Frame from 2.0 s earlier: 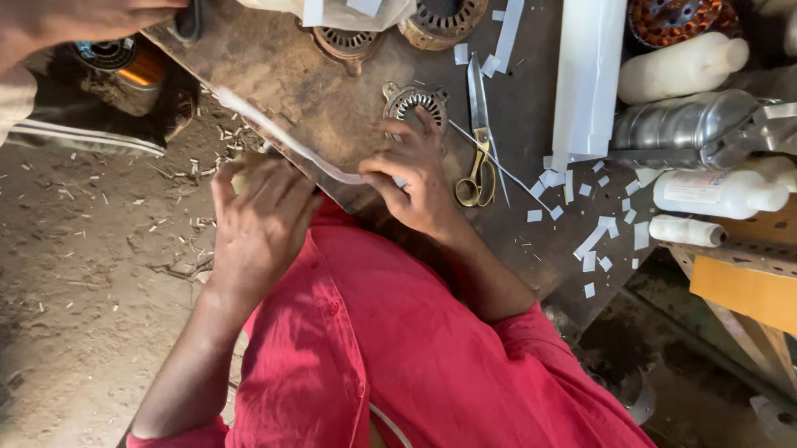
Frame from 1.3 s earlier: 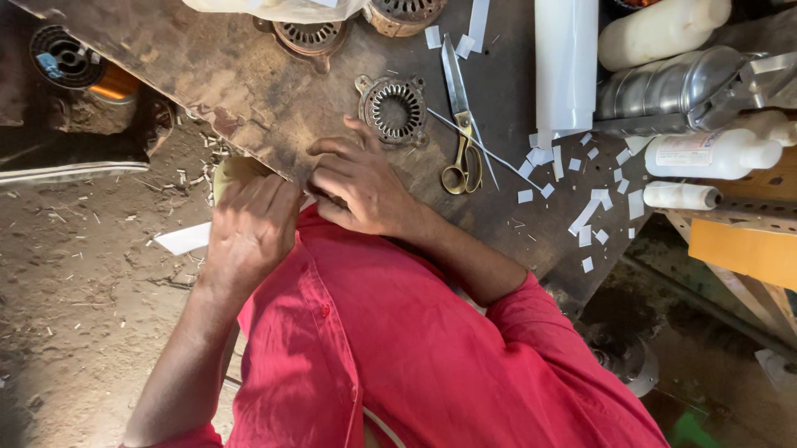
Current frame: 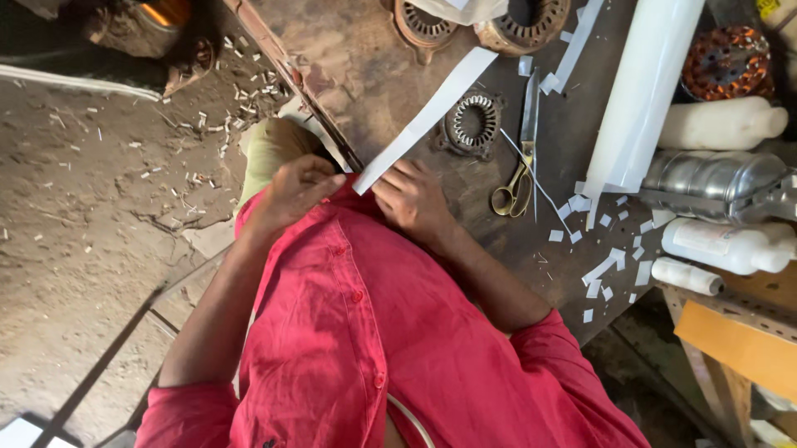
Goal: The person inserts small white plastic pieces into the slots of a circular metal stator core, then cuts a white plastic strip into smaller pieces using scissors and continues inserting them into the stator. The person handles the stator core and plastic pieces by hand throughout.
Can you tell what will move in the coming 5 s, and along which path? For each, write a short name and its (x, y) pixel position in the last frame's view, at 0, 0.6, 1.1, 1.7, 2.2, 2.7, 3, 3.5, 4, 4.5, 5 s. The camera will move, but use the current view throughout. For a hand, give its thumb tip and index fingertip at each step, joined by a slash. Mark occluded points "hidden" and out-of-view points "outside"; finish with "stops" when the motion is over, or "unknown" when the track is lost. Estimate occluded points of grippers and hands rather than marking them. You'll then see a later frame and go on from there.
long white plastic strip: (426, 119) (411, 107) (385, 96) (373, 99) (367, 103) (367, 102) (367, 99) (367, 101) (370, 102) (398, 93) (398, 93)
brass-handled scissors: (526, 149) (526, 149) (526, 149) (526, 149) (515, 161) (514, 190) (381, 216) (349, 188) (348, 191) (391, 149) (401, 146)
small white plastic piece: hidden (373, 147) (329, 151) (315, 145) (308, 148) (309, 147) (311, 143) (315, 147) (315, 148) (365, 145) (427, 110)
small white plastic piece: hidden hidden hidden hidden hidden hidden hidden hidden hidden (367, 131) (422, 104)
left hand: (337, 173)/(331, 170) (338, 166)/(348, 153) (322, 145)/(321, 132) (313, 152)/(309, 146) (300, 147)/(293, 140) (300, 146)/(292, 135) (303, 143)/(296, 135) (307, 146)/(302, 138) (308, 146)/(303, 138) (359, 141)/(354, 121) (409, 110)/(420, 103)
right hand: (376, 192)/(372, 181) (377, 144)/(376, 136) (346, 162)/(338, 156) (329, 162)/(322, 159) (491, 209)/(505, 184) (535, 232)/(502, 238) (419, 240)/(408, 241) (369, 213)/(379, 234) (351, 226)/(369, 236) (405, 194)/(414, 168) (429, 181)/(440, 164)

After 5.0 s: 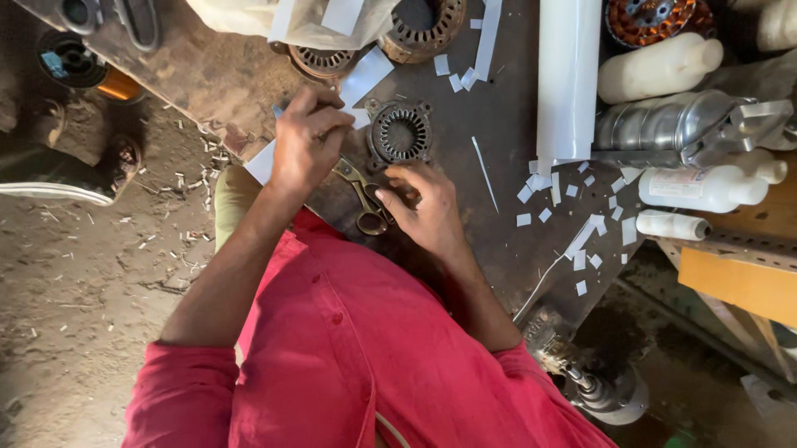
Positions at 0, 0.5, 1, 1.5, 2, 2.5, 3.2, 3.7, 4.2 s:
small white plastic piece: (361, 121) (382, 148) (398, 142) (413, 135) stops
small white plastic piece: (355, 116) (374, 165) (364, 150) (379, 189) (390, 212) (382, 212) (372, 217) (377, 216) (373, 204)
left hand: (345, 124)/(351, 116) (359, 171)/(371, 150) (356, 157)/(356, 142) (372, 195)/(371, 182) (381, 221)/(382, 209) (377, 218)/(374, 207) (361, 221)/(359, 211) (369, 217)/(367, 205) (365, 204)/(359, 197)
right hand: (380, 190)/(387, 170) (382, 157)/(382, 141) (400, 133)/(399, 120) (391, 185)/(384, 181) (393, 209)/(397, 210) (386, 212)/(391, 211) (381, 213)/(382, 204) (384, 214)/(386, 203) (395, 209)/(377, 195)

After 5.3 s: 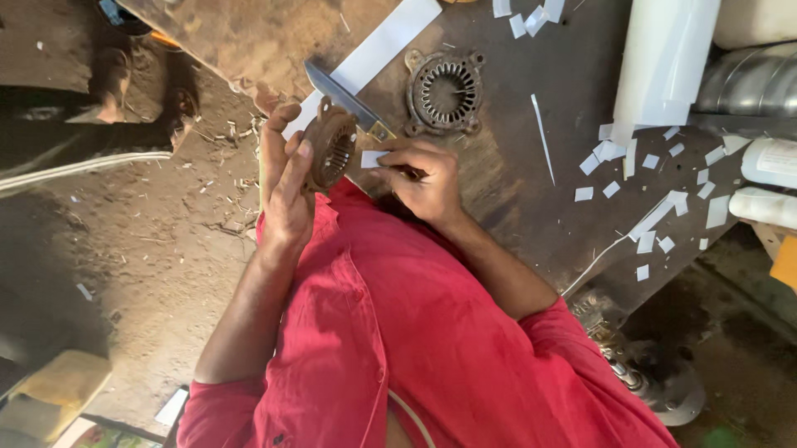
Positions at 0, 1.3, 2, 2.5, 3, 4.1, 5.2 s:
rusty brown stator core: (331, 148) (316, 140) (324, 138) (318, 145) (318, 145) (337, 183) (320, 179)
small white plastic piece: (374, 159) (355, 156) (355, 154) (354, 160) (341, 161) hidden hidden
left hand: (306, 144)/(295, 103) (287, 153)/(293, 111) (303, 157)/(304, 120) (305, 171)/(302, 134) (304, 179)/(307, 143) (336, 224)/(318, 155) (334, 220)/(322, 150)
right hand: (382, 169)/(385, 159) (364, 161)/(369, 161) (362, 152)/(368, 155) (365, 169)/(364, 159) (360, 160)/(363, 138) (376, 196)/(383, 150) (361, 203)/(368, 147)

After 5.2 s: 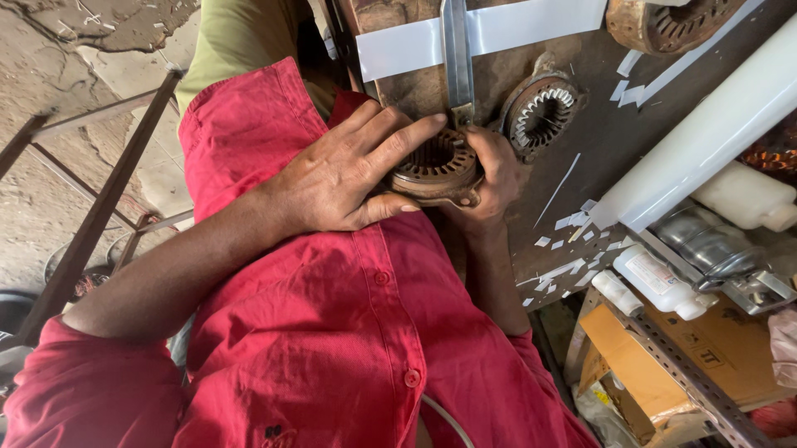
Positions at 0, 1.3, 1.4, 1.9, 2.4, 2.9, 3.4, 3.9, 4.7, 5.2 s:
long white plastic strip: (483, 32) (483, 32) (483, 32) (483, 32) (483, 32) (483, 32) (483, 32) (508, 67) (439, 233) (455, 256)
brass-handled scissors: (462, 109) (462, 109) (462, 109) (462, 109) (462, 109) (481, 124) (477, 80) (487, 174) (519, 198) (519, 198)
rusty brown stator core: (433, 162) (492, 182) (494, 182) (505, 178) (509, 179) (570, 10) (557, 5) stops
left hand: (416, 215)/(435, 113) (441, 103)/(453, 58) (443, 104)/(456, 58) (445, 102)/(461, 55) (450, 104)/(462, 54) (430, 29)/outside (400, 15)/outside (383, 67)/(385, 52) (409, 184)/(408, 174) (425, 218)/(431, 207)
right hand: (411, 180)/(472, 133) (431, 145)/(434, 141) (432, 144)/(433, 142) (435, 133)/(445, 126) (438, 133)/(455, 127) (494, 163)/(510, 151) (459, 128)/(485, 94) (465, 189)/(496, 162) (423, 187)/(421, 176) (448, 195)/(436, 183)

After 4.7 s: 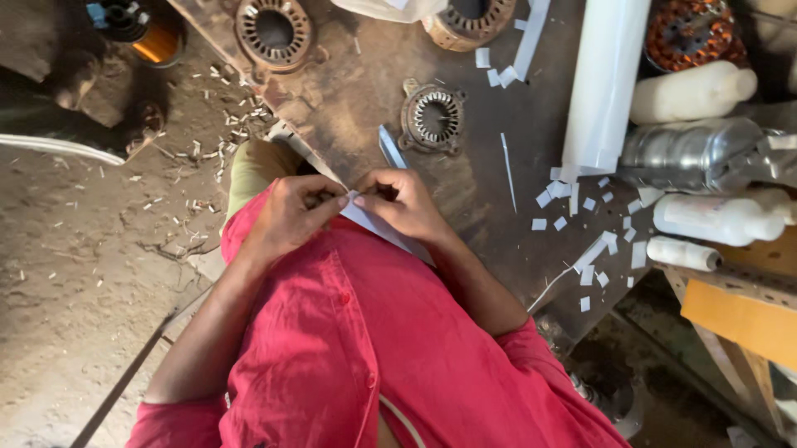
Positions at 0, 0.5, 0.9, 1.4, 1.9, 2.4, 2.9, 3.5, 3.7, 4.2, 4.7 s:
long white plastic strip: (380, 228) (394, 236) (393, 239) (389, 238) (367, 232) (371, 234) (375, 238) (374, 234) (375, 235) (369, 236) (353, 237)
left hand: (342, 201)/(343, 198) (349, 211)/(350, 203) (354, 221)/(355, 209) (349, 221)/(351, 208) (342, 213)/(339, 209) (334, 216)/(333, 212) (334, 224)/(333, 220) (336, 222)/(342, 215) (336, 226)/(339, 217) stops
right hand: (354, 200)/(352, 195) (370, 196)/(362, 194) (369, 211)/(367, 208) (364, 211)/(361, 209) (352, 213)/(353, 212) (351, 219)/(349, 218) (353, 225)/(346, 221) (356, 222)/(349, 220) (359, 224)/(353, 222) (357, 227)/(352, 226) (354, 229)/(350, 227)

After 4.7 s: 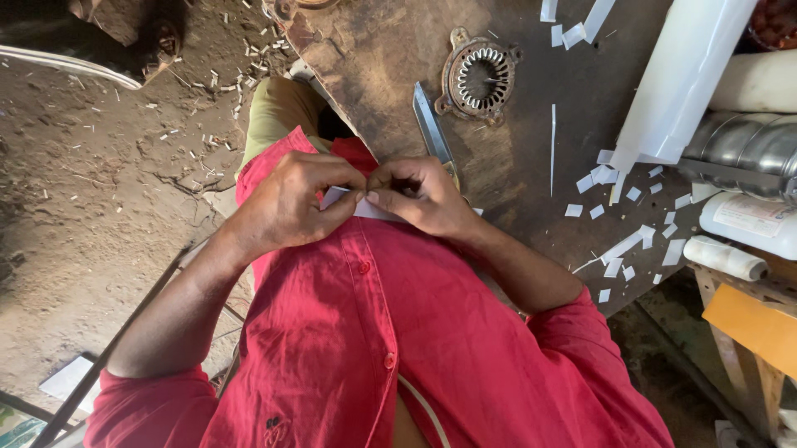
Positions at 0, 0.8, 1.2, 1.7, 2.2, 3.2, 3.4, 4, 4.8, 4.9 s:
long white plastic strip: (374, 208) (380, 206) (365, 200) (367, 200) (363, 201) (365, 195) (363, 196) (355, 188) (364, 203) (364, 202)
left hand: (352, 198)/(363, 188) (351, 196)/(361, 189) (349, 187)/(360, 180) (349, 185)/(356, 180) (340, 182)/(350, 184) (342, 183)/(353, 180) (339, 182)/(352, 180) (343, 161)/(347, 165) (351, 185)/(354, 189) (352, 187)/(357, 187)
right hand: (375, 198)/(371, 194) (377, 194)/(369, 191) (369, 192)/(368, 190) (370, 191)/(367, 189) (371, 194)/(364, 187) (371, 189)/(362, 185) (370, 191)/(362, 187) (364, 182)/(359, 178) (374, 198)/(368, 195) (373, 197)/(369, 193)

